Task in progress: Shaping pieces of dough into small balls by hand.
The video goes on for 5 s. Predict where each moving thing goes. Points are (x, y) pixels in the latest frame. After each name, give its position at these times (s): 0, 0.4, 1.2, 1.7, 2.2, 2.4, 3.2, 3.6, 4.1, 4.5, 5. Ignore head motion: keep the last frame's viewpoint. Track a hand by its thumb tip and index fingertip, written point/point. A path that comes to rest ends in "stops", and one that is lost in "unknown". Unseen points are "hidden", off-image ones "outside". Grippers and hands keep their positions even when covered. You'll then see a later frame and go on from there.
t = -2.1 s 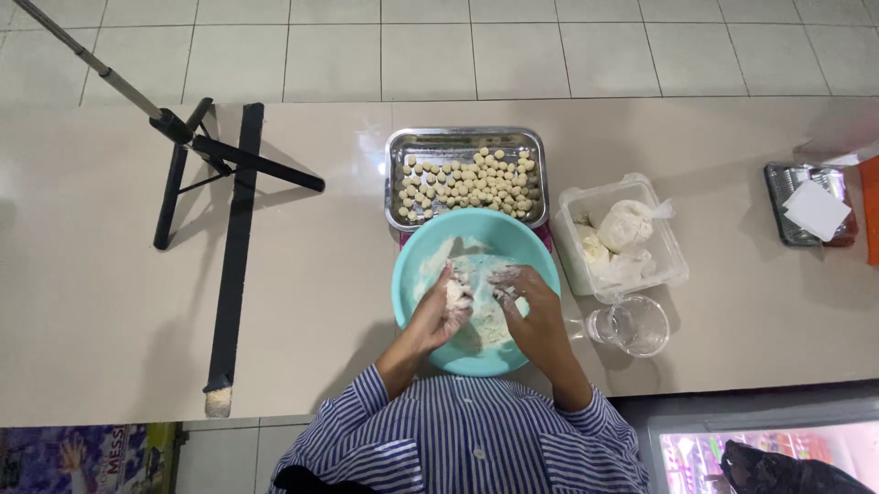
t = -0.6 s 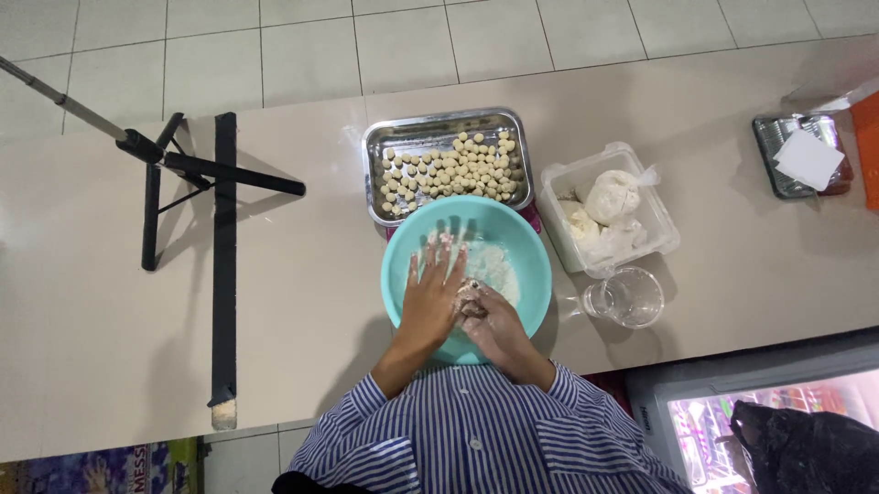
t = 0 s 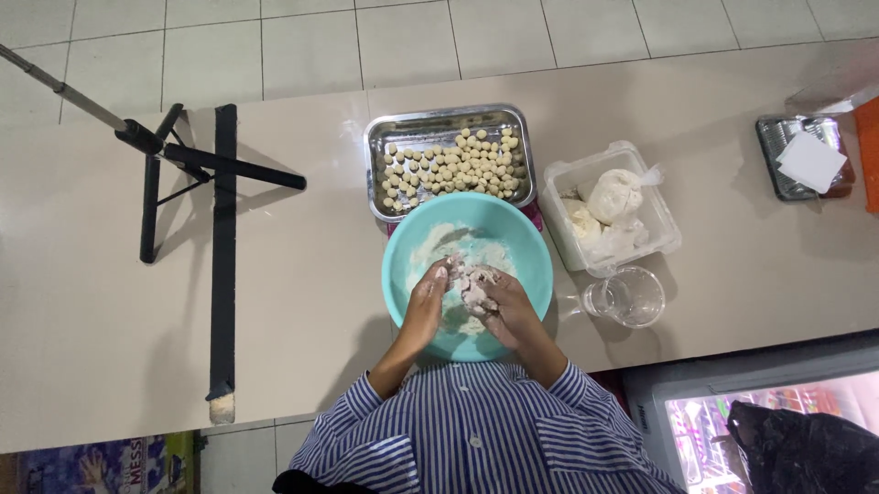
lump of pale dough: (474, 291) (484, 299) (446, 302) (431, 289) (432, 286) (436, 286) (444, 285) (441, 286) (447, 298) (451, 304) (447, 295)
left hand: (442, 273)/(453, 259) (442, 269)/(459, 262) (436, 264)/(459, 259) (444, 268)/(450, 292) (464, 276)/(449, 299) (463, 278)/(449, 293) (457, 278)/(459, 271) (452, 275)/(451, 264) (463, 288)/(452, 286) (464, 290)/(455, 281) (419, 263)/(449, 261)
right hand: (481, 281)/(469, 266) (495, 266)/(485, 277) (459, 304)/(458, 275) (469, 291)/(481, 294) (472, 287)/(487, 297) (474, 287)/(489, 296) (480, 285)/(477, 283) (476, 287)/(483, 284) (483, 287)/(484, 280) (487, 280)/(491, 267) (483, 278)/(484, 274)

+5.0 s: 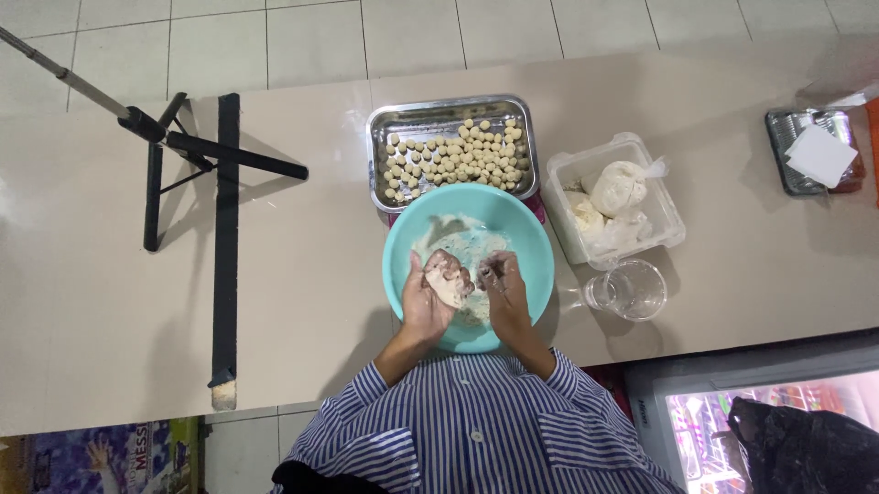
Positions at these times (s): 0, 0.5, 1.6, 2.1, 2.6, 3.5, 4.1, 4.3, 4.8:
lump of pale dough: (448, 287) (448, 291) (469, 285) (473, 289) (481, 281) (491, 278) (495, 285) (470, 280) (470, 272)
left hand: (420, 255)/(450, 252) (444, 264)/(437, 243) (477, 280)/(467, 233) (450, 265)/(451, 244) (483, 290)/(468, 251) (477, 307)/(460, 250) (463, 284)/(469, 252) (441, 259)/(459, 235) (465, 272)/(476, 255)
right hand: (484, 270)/(486, 266) (469, 286)/(471, 282) (484, 273)/(459, 271) (478, 274)/(469, 261) (483, 280)/(471, 269) (496, 262)/(486, 260) (505, 263)/(499, 288) (495, 272)/(476, 262) (476, 270)/(471, 234)

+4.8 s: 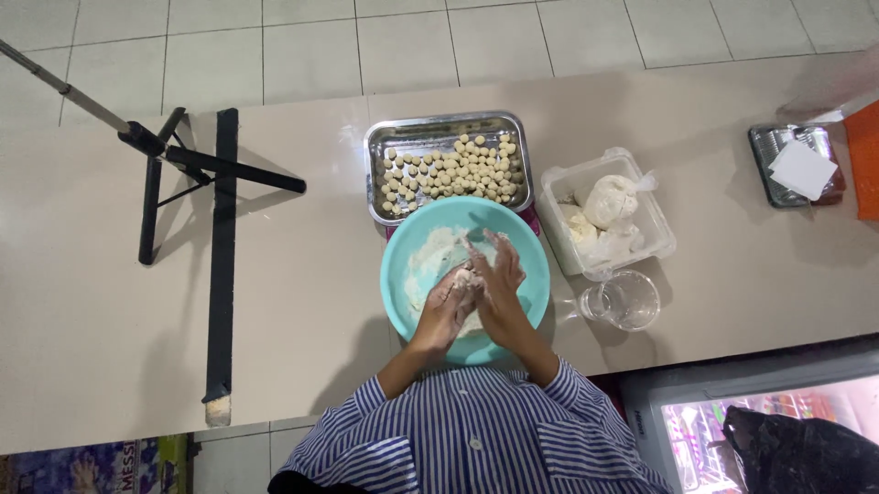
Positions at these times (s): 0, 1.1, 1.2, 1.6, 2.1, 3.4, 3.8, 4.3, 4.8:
lump of pale dough: (466, 281) (441, 283) (441, 283) (465, 283) (474, 280) (450, 291) (459, 293) (456, 283) (470, 286)
left hand: (461, 281)/(472, 265) (443, 283)/(448, 258) (447, 290)/(445, 256) (441, 284)/(442, 247) (459, 281)/(479, 269) (460, 299)/(462, 278) (449, 289)/(469, 274) (455, 296)/(459, 267) (469, 304)/(470, 278)
right hand: (472, 280)/(467, 244) (481, 295)/(473, 284) (478, 294)/(473, 282) (460, 305)/(463, 261) (480, 292)/(489, 289) (465, 311)/(466, 287) (479, 295)/(475, 282) (484, 300)/(476, 273) (490, 293)/(484, 281)

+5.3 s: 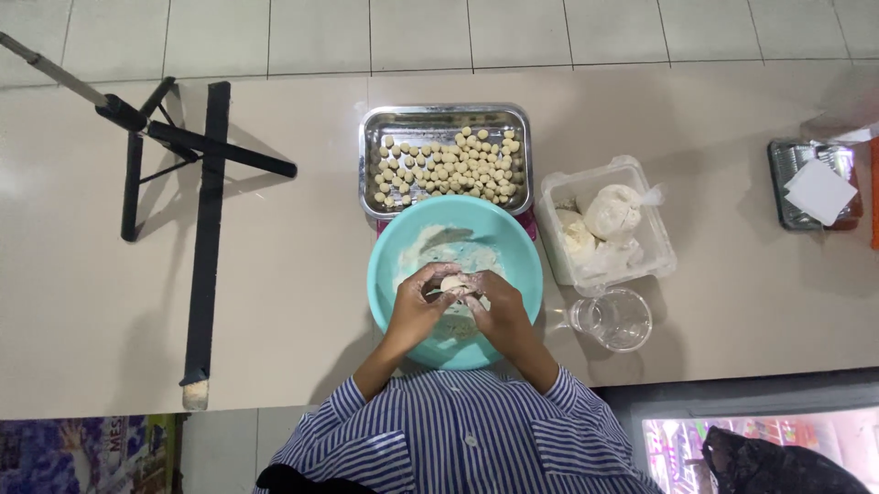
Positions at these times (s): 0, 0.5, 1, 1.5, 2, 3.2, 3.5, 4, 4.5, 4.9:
left hand: (459, 294)/(459, 270) (456, 293)/(461, 266) (463, 307)/(477, 269) (434, 280)/(445, 255) (424, 296)/(438, 262) (427, 294)/(447, 280) (426, 298)/(441, 270) (431, 297)/(445, 278) (428, 299)/(456, 277) (429, 301)/(456, 280)
right hand: (465, 300)/(462, 280) (487, 295)/(476, 275) (495, 295)/(490, 270) (453, 321)/(448, 304) (473, 271)/(459, 242) (474, 297)/(470, 279) (495, 315)/(494, 298) (445, 332)/(438, 323) (492, 357)/(469, 337) (504, 347)/(500, 342)

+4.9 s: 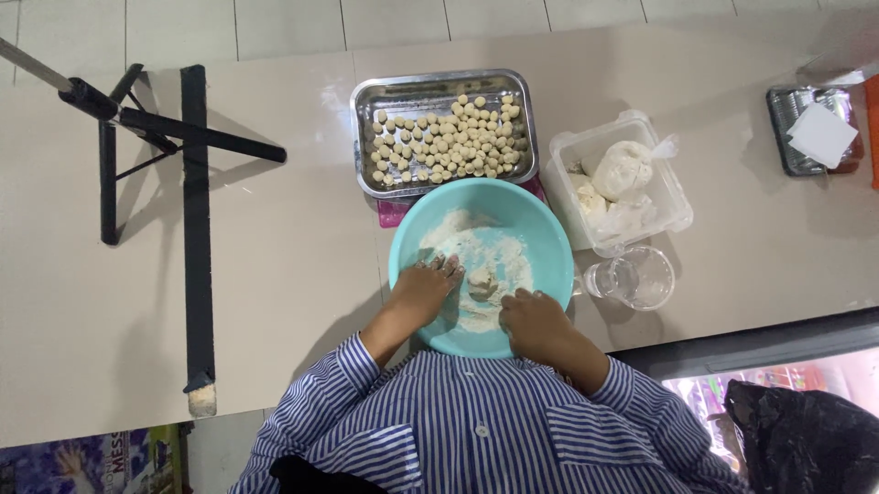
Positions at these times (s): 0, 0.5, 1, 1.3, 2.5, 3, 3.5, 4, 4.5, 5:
lump of pale dough: (481, 281) (481, 281) (481, 281) (481, 281) (481, 281) (481, 281) (461, 277) (475, 278) stops
left hand: (433, 293)/(459, 269) (434, 287)/(456, 265) (436, 289)/(458, 268) (439, 291)/(456, 271) (436, 295)/(459, 272) (439, 294)/(453, 269) (461, 286)/(453, 275) (472, 277)/(474, 262) (462, 287)/(472, 266) (472, 288)/(473, 272)
right hand: (515, 332)/(510, 327) (471, 322)/(465, 312) (501, 326)/(501, 317) (500, 320)/(488, 286) (515, 335)/(505, 327) (504, 311)/(499, 283) (485, 330)/(488, 328) (482, 326)/(478, 326) (487, 282)/(477, 269) (484, 284)/(480, 275)

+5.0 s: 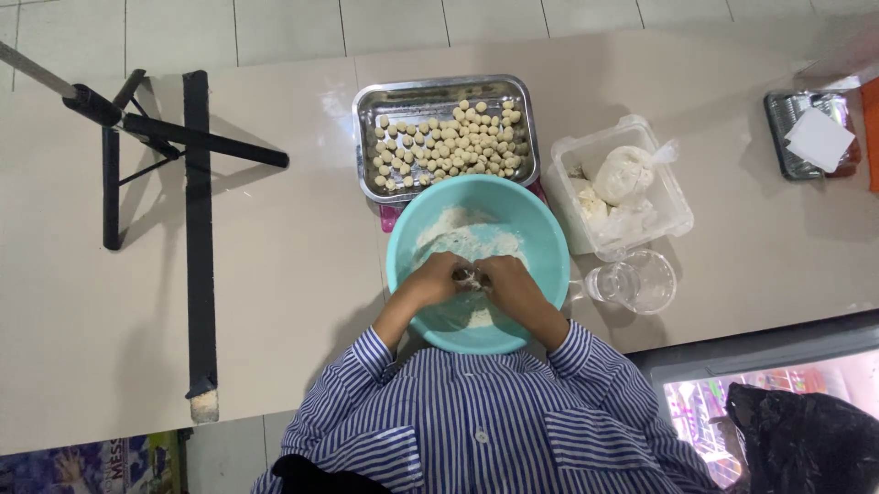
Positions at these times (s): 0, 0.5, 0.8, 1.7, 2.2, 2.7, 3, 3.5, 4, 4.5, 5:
lump of pale dough: (471, 279) (473, 281) (479, 276) (463, 282) (462, 280) (459, 277) (466, 272) (459, 275) (460, 286) (484, 259) (477, 257)
left hand: (472, 288)/(472, 272) (463, 280)/(468, 272) (469, 280)/(470, 274) (452, 274)/(457, 264) (453, 277)/(466, 249) (453, 266)/(460, 236) (448, 274)/(463, 242) (452, 268)/(463, 248) (447, 267)/(458, 239) (435, 233)/(427, 202) (437, 247)/(436, 207)
right hand: (483, 285)/(480, 276) (483, 286)/(481, 276) (480, 282)/(482, 264) (469, 303)/(472, 273) (477, 283)/(473, 277) (467, 285)/(464, 270) (477, 277)/(472, 265) (472, 285)/(468, 271) (463, 295)/(459, 271) (485, 260)/(481, 243) (472, 267)/(465, 247)

